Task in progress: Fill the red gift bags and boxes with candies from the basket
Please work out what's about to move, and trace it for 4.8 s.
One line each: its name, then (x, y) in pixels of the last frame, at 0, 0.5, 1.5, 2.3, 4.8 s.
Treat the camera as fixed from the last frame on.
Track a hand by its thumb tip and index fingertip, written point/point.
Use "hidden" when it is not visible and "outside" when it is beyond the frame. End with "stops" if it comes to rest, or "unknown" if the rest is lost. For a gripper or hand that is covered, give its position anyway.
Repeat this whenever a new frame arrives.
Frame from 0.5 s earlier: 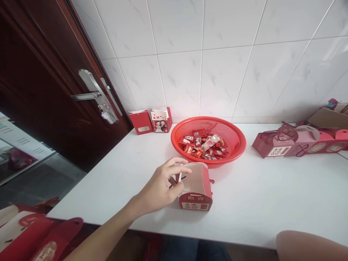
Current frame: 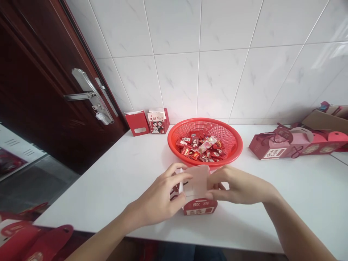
left hand: (183, 192)/(194, 180) (181, 205)/(194, 179) (210, 141)/(212, 137) (202, 149)/(207, 139) (209, 142)/(207, 141)
right hand: (204, 193)/(212, 203) (234, 195)/(221, 197) (221, 150)/(227, 162) stops

